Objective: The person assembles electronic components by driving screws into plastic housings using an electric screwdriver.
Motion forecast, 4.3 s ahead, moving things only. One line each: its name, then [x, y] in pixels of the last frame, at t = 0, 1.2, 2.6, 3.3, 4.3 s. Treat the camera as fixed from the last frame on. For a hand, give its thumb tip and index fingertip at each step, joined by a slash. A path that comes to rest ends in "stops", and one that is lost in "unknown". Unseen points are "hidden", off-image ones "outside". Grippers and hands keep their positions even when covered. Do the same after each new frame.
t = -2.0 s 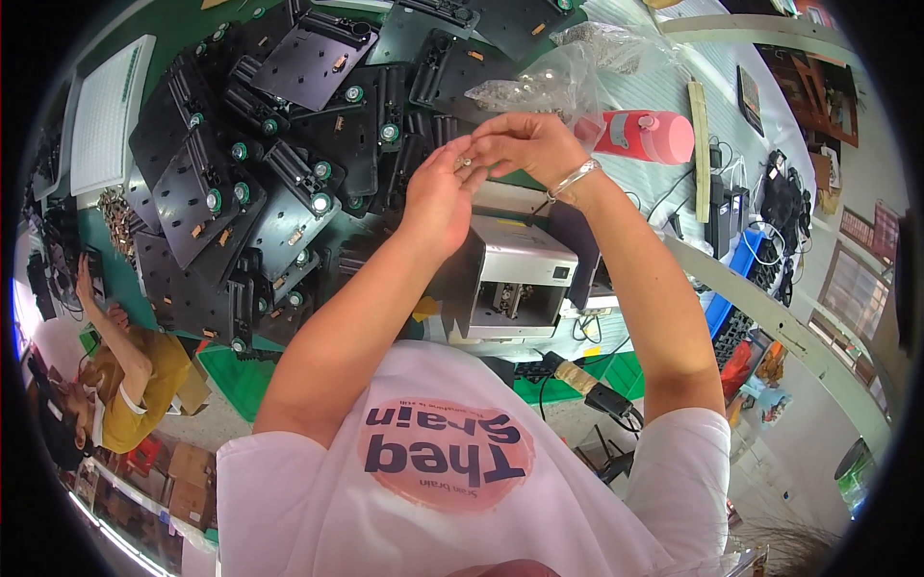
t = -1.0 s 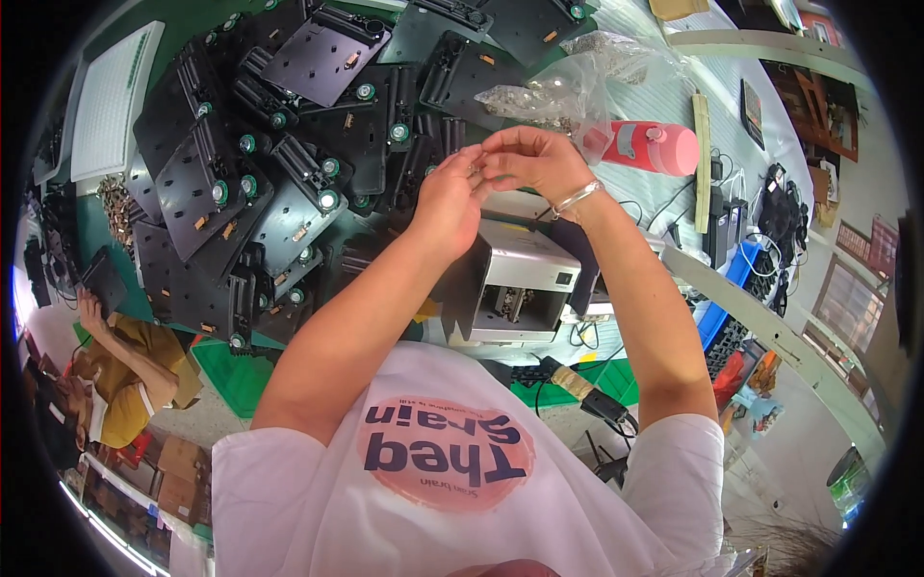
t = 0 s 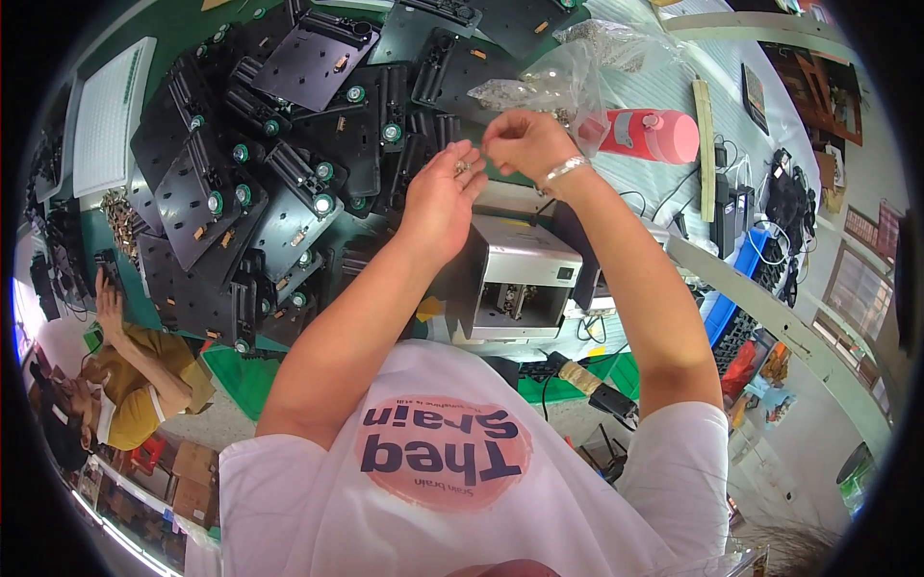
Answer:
left hand: [450, 146]/[469, 145] [498, 321]/[501, 293] [441, 390]/[441, 389] [478, 559]/[480, 568] [400, 274]/[323, 243]
right hand: [486, 150]/[488, 148] [559, 280]/[545, 273] [522, 406]/[534, 408] [491, 329]/[500, 322] [491, 326]/[498, 318]

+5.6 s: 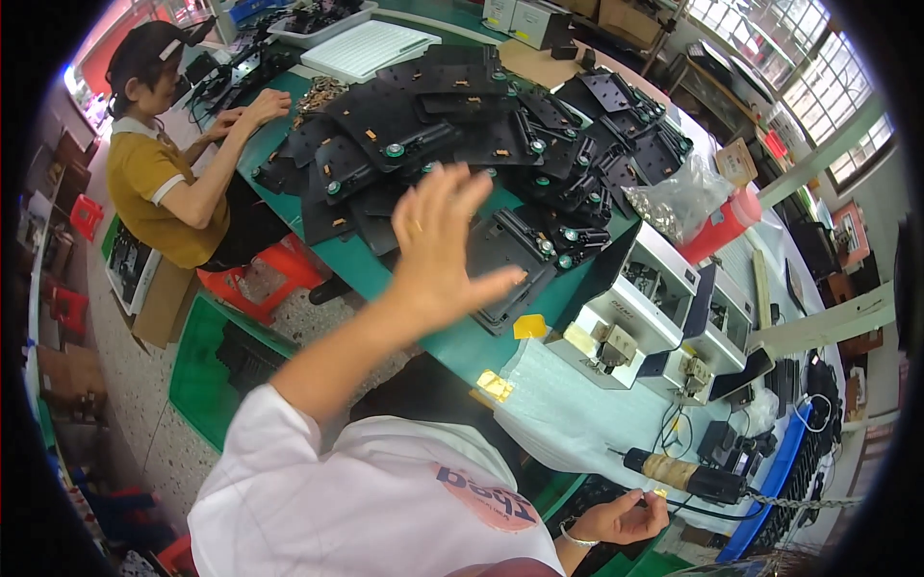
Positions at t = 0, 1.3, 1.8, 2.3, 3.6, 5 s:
electric screwdriver with taped grip: [686, 476] [686, 476] [690, 472] [710, 472] [721, 399] [711, 413]
black plastic housing plate: [462, 72] [448, 83] [439, 92] [557, 405] [535, 390] [548, 388]
left hand: [508, 269]/[482, 174] [480, 117]/[481, 56] [468, 109]/[466, 30] [492, 446]/[577, 350] [506, 438]/[548, 382] [651, 345]/[675, 306]
right hand: [640, 493]/[656, 501] [680, 498]/[684, 451] [670, 456]/[695, 438] [697, 498]/[725, 437] [717, 447]/[778, 381] [722, 435]/[747, 383]

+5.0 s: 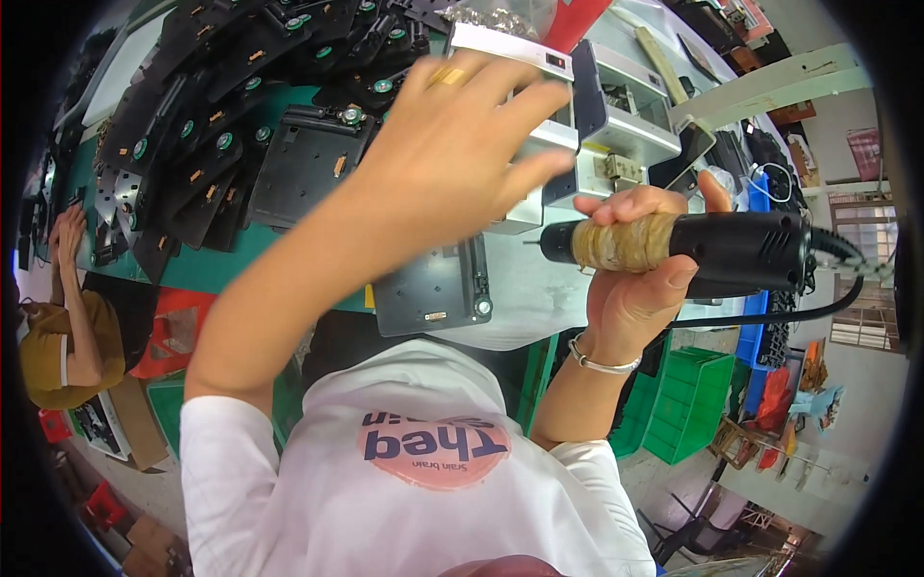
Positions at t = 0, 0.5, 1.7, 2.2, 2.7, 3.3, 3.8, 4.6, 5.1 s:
electric screwdriver with taped grip: [676, 248] [654, 241] [643, 318] [647, 322] [741, 262] [732, 234] [732, 216] [727, 221] [739, 212]
left hand: [541, 166]/[550, 103] [436, 338]/[435, 258] [431, 345]/[447, 296] [432, 336]/[441, 316] [422, 338]/[431, 321] [421, 330]/[430, 323] stops
right hand: [704, 270]/[704, 176] [626, 206]/[682, 185] [635, 320]/[675, 282] [631, 330]/[671, 290] [738, 221]/[763, 228] [700, 185]/[733, 191] [699, 176]/[728, 180] [700, 176]/[725, 183] [709, 169]/[728, 172]

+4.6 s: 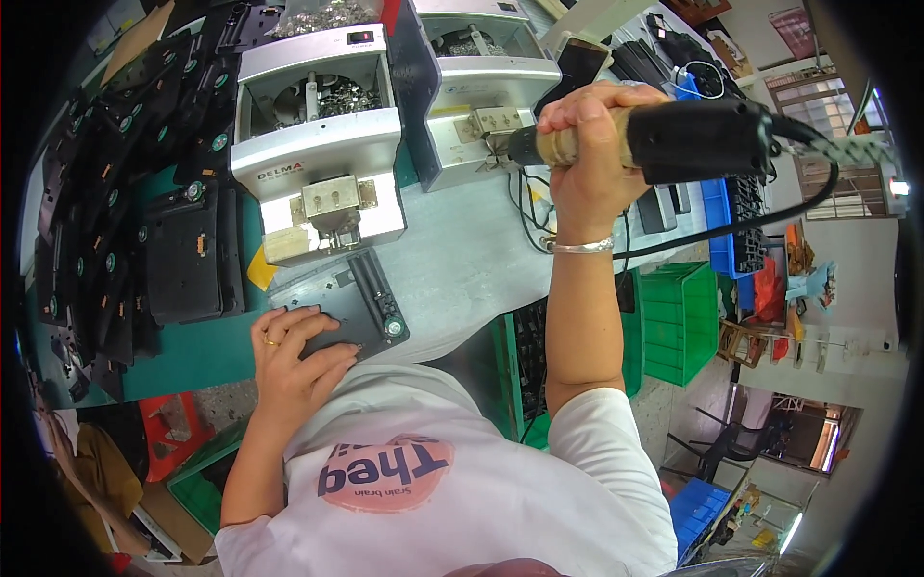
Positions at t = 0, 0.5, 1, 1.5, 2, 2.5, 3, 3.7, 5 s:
electric screwdriver with taped grip: [638, 143] [650, 128] [639, 135] [636, 121] [579, 282] [444, 354] [441, 343] [372, 349] [513, 289]
left hand: [347, 363]/[348, 355] [349, 363]/[349, 355] [347, 363]/[348, 355] [345, 364]/[346, 353] [356, 355]/[352, 345] [360, 356]/[354, 349] stops
right hand: [583, 98]/[623, 96] [590, 85]/[620, 80] [580, 97]/[615, 90] [575, 85]/[604, 79] [572, 268]/[608, 215] [383, 354]/[419, 308] [363, 342]/[416, 291] [351, 408]/[350, 280] [590, 304]/[575, 200]

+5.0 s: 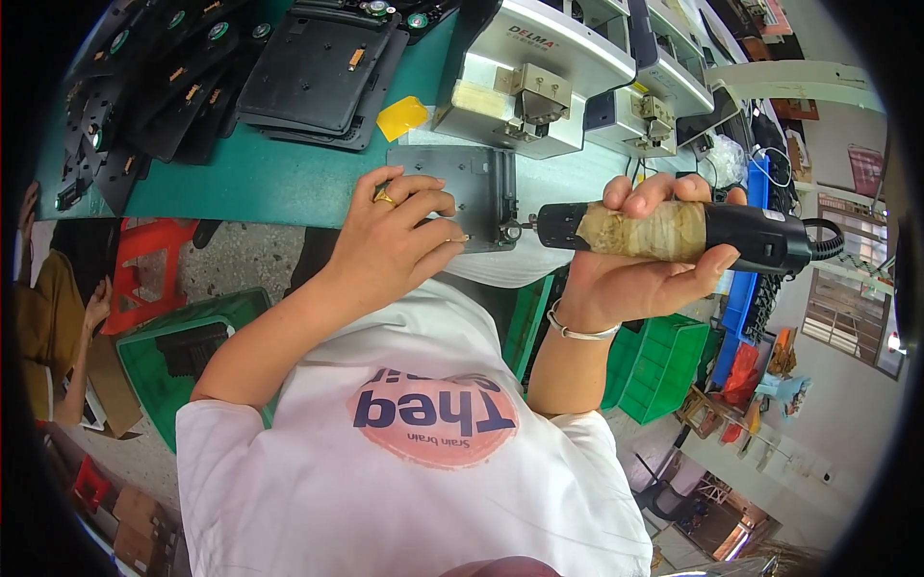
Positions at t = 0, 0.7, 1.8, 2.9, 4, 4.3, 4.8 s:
electric screwdriver with taped grip: [676, 232] [669, 275] [685, 266] [681, 266] [661, 264] [638, 249] [623, 247]
left hand: [451, 250]/[449, 239] [475, 253]/[469, 239] [478, 258]/[486, 246] [467, 238]/[470, 222] [459, 246]/[460, 227] [442, 248]/[441, 236] [437, 248]/[438, 239]
right hand: [736, 259]/[739, 192] [677, 277]/[764, 220] [726, 328]/[779, 173] [711, 296]/[755, 197] [665, 281]/[719, 185] [630, 252]/[663, 176] [587, 239]/[629, 170]

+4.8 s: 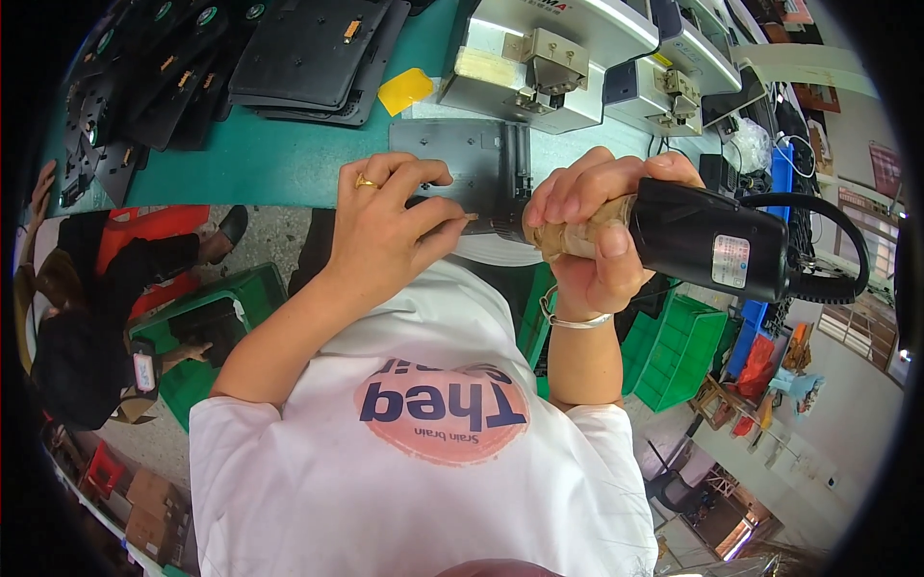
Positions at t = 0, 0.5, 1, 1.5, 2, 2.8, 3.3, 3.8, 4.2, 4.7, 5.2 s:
electric screwdriver with taped grip: [647, 234] [626, 197] [614, 205] [621, 181] [634, 182] [626, 190] [641, 258] [788, 203] [783, 161] [786, 162] [786, 169]
left hand: [446, 228]/[446, 219] [455, 230]/[448, 220] [457, 229]/[453, 219] [445, 235]/[455, 200] [454, 226]/[458, 218] [456, 227]/[459, 218] [456, 233]/[459, 217] [444, 230]/[449, 216] [438, 230]/[440, 217] stops
right hand: [607, 223]/[654, 147] [487, 217]/[586, 98] [489, 205]/[567, 115] [502, 185]/[577, 93] [512, 189]/[568, 102] [498, 180]/[572, 125] [542, 230]/[629, 189] [780, 150]/[818, 173] [755, 110]/[794, 119] [758, 114]/[793, 119] [761, 117]/[797, 126]

